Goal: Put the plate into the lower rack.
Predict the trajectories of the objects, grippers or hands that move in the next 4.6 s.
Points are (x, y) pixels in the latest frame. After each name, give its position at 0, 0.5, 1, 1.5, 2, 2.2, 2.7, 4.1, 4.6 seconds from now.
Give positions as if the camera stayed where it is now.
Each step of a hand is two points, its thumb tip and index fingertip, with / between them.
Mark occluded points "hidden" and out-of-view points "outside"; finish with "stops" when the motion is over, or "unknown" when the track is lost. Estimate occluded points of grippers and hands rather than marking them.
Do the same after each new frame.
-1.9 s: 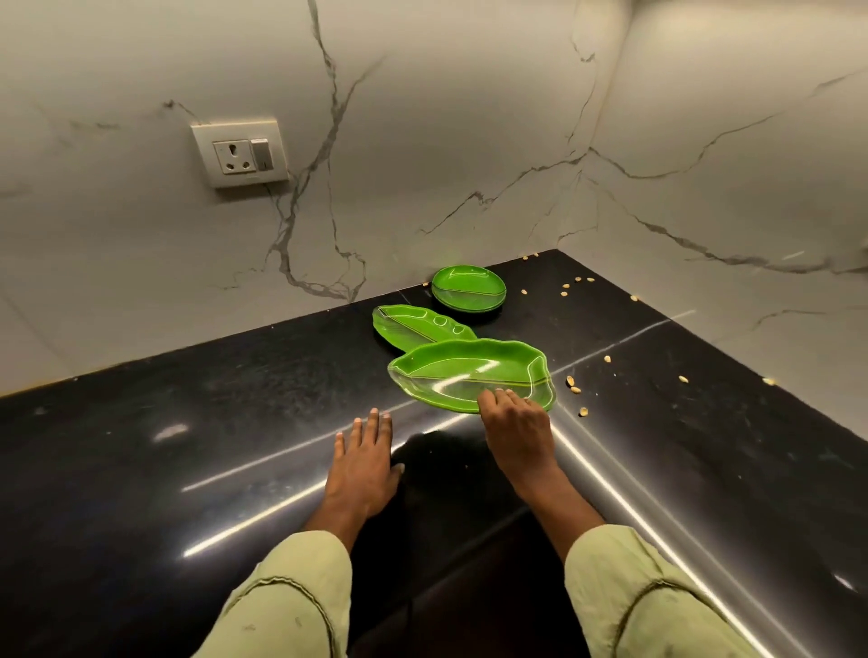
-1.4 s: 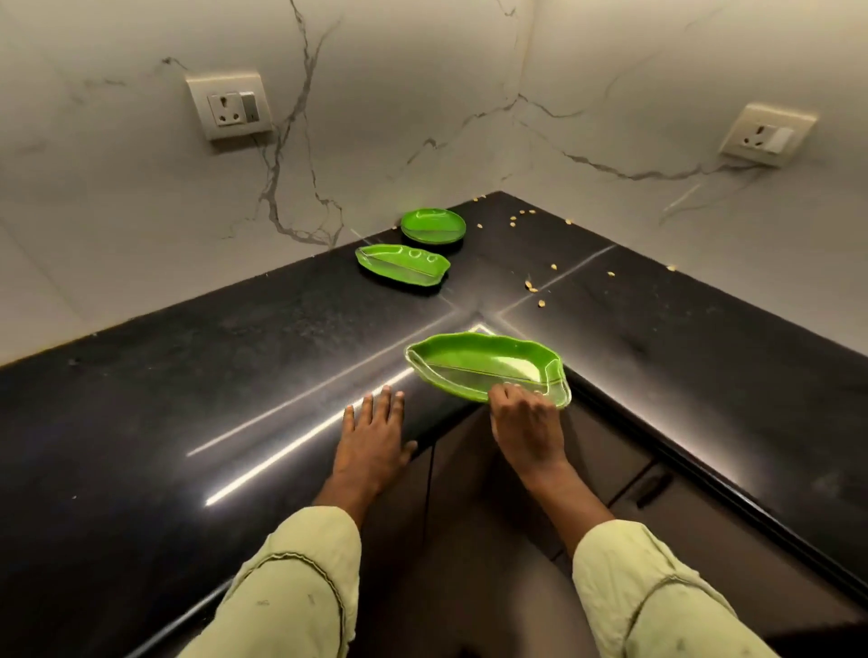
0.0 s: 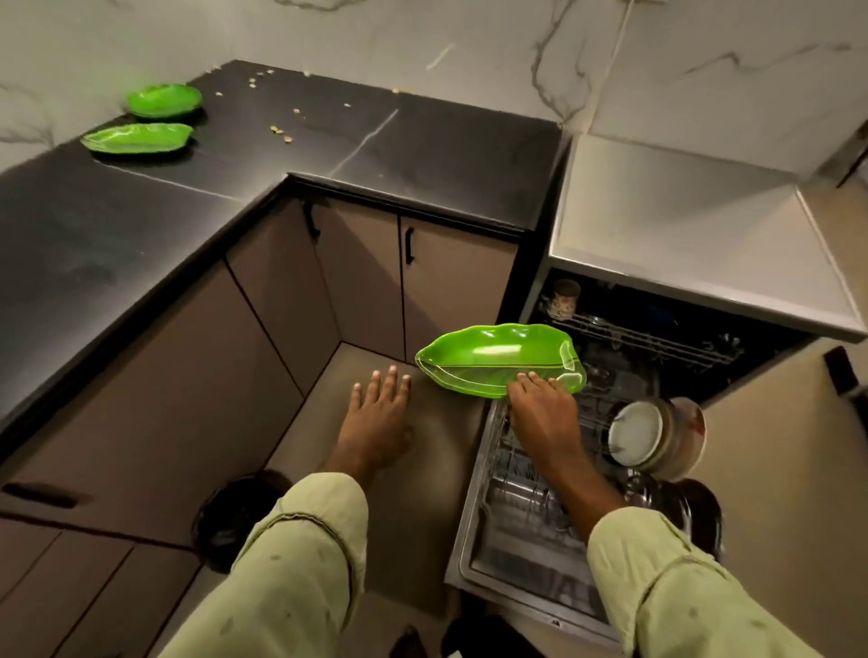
green leaf-shaped plate: (500, 360) (567, 391) (570, 402) (558, 395) (551, 387) (550, 388) (548, 396) (562, 377) (562, 377)
left hand: (407, 423)/(405, 369) (488, 414)/(491, 369) (505, 410)/(517, 380) (504, 414)/(517, 394) (502, 415)/(515, 395) (500, 417)/(513, 396) (504, 422)/(513, 397) (507, 395)/(499, 366) (420, 305)/(394, 271)
right hand: (530, 426)/(523, 410) (571, 467)/(569, 445) (572, 435)/(570, 433) (559, 418)/(559, 421) (552, 398)/(557, 401) (549, 397)/(555, 400) (544, 398)/(543, 402) (521, 386)/(534, 362) (469, 290)/(469, 273)

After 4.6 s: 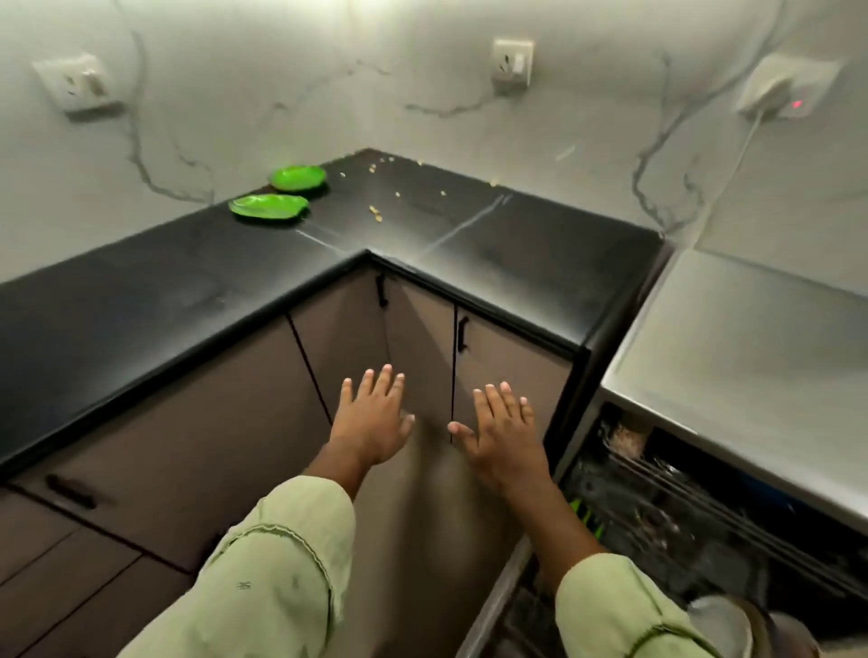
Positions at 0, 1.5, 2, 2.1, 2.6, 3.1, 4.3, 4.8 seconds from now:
green leaf-shaped plate: (269, 206) (269, 206) (269, 206) (269, 206) (269, 206) (265, 210) (323, 214) (350, 238)
left hand: (412, 410)/(399, 366) (243, 264)/(234, 236) (243, 247)/(229, 223) (247, 255)/(230, 225) (246, 262)/(237, 232) (247, 262)/(238, 234) (277, 255)/(252, 228) (270, 293)/(244, 257)
right hand: (452, 414)/(479, 386) (288, 233)/(306, 214) (268, 212)/(279, 197) (266, 210)/(276, 195) (255, 216)/(257, 201) (275, 222)/(267, 216) (336, 217)/(336, 228) (356, 255)/(350, 251)

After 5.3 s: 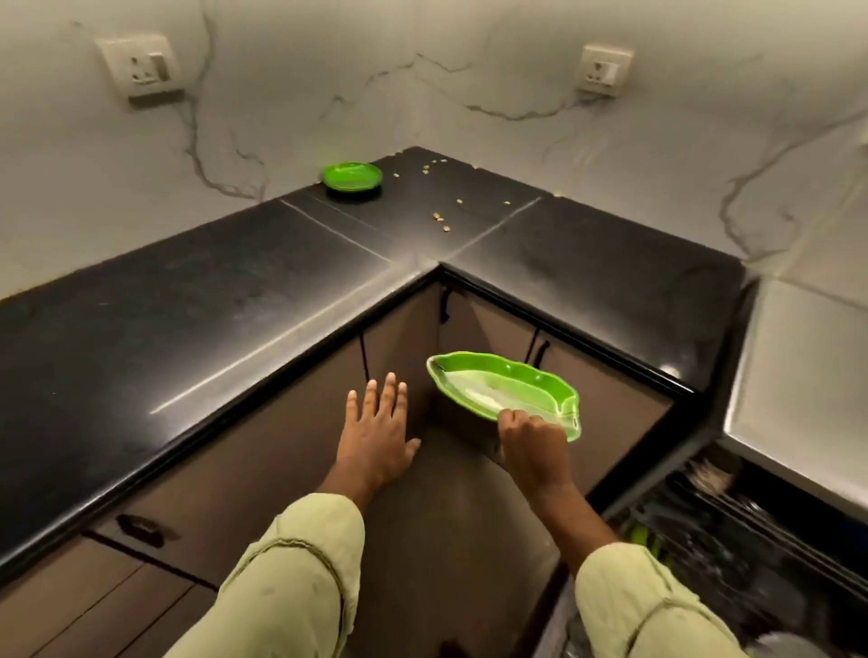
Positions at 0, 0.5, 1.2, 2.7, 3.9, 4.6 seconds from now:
green leaf-shaped plate: (505, 391) (687, 518) (754, 646) (676, 603) stops
left hand: (419, 432)/(401, 376) (561, 530)/(548, 462) (647, 608)/(650, 556) (606, 607)/(617, 571) (615, 620)/(622, 579) (624, 624)/(619, 553)
right hand: (520, 439)/(516, 440) (709, 587)/(692, 588) outside (669, 602)/(673, 615) (662, 627)/(680, 618) (665, 586)/(677, 545)

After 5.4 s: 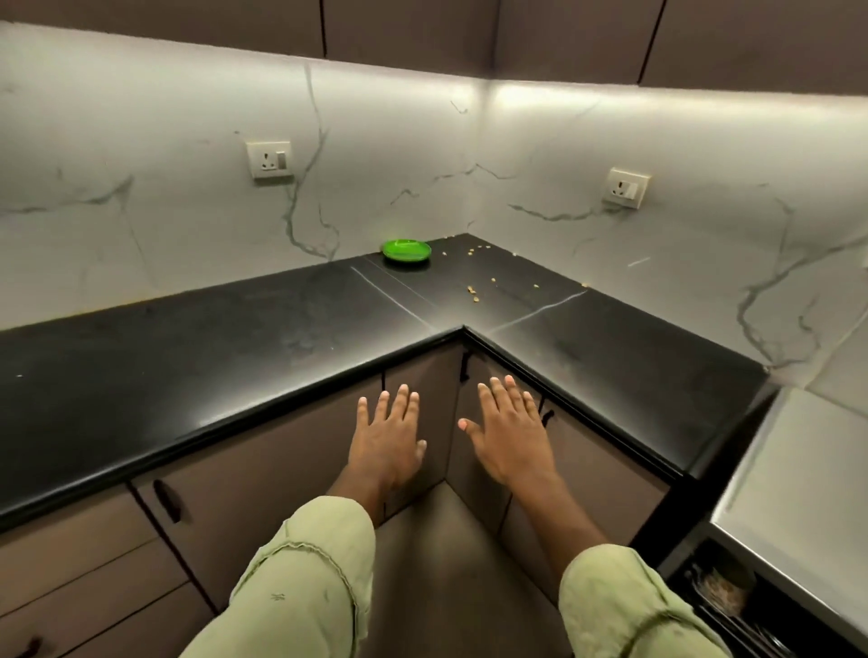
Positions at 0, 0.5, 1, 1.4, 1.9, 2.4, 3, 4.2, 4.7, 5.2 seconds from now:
round green plate: (406, 250) (406, 250) (406, 250) (406, 250) (406, 250) (406, 250) (406, 250) (418, 244) (432, 251) (454, 280)
left hand: (424, 436)/(412, 386) (360, 377)/(356, 339) (385, 335)/(380, 307) (405, 312)/(398, 289) (408, 286)/(401, 266) (399, 284)/(396, 260) (395, 292)/(389, 268) (394, 289)/(390, 262) (395, 276)/(391, 256) (406, 302)/(396, 282)
right hand: (462, 414)/(483, 377) (399, 368)/(417, 336) (417, 321)/(436, 300) (438, 296)/(450, 276) (434, 268)/(442, 253) (421, 256)/(425, 242) (405, 256)/(403, 241) (424, 256)/(422, 259) (437, 264)/(435, 271) (453, 296)/(451, 300)

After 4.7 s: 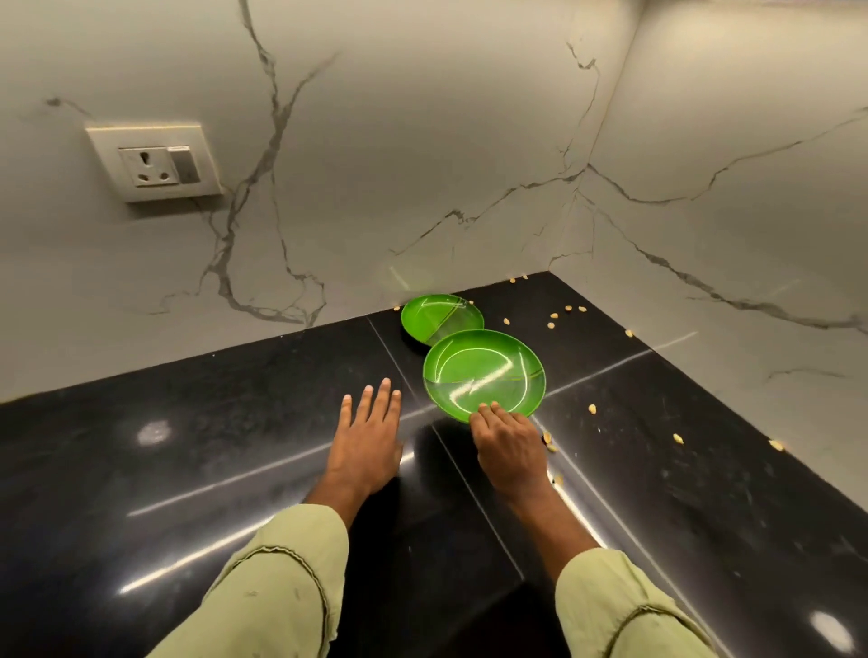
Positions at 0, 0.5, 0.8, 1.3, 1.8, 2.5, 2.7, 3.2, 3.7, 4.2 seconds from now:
round green plate: (484, 376) (525, 521) outside outside hidden hidden hidden outside outside outside
left hand: (399, 434)/(396, 384) (396, 582)/(383, 504) outside outside unknown
right hand: (490, 428)/(482, 432) (518, 618)/(509, 588) outside outside unknown

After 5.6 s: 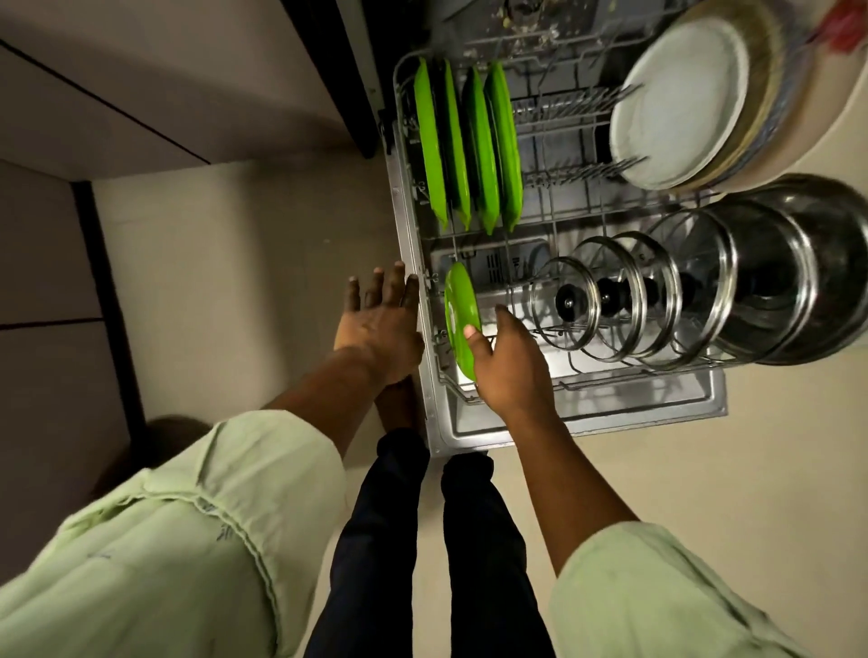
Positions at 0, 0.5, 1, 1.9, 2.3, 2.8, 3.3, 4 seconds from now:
left hand: (418, 329)/(413, 269) (361, 412)/(309, 306) unknown
right hand: (471, 324)/(497, 306) (396, 412)/(444, 326) unknown

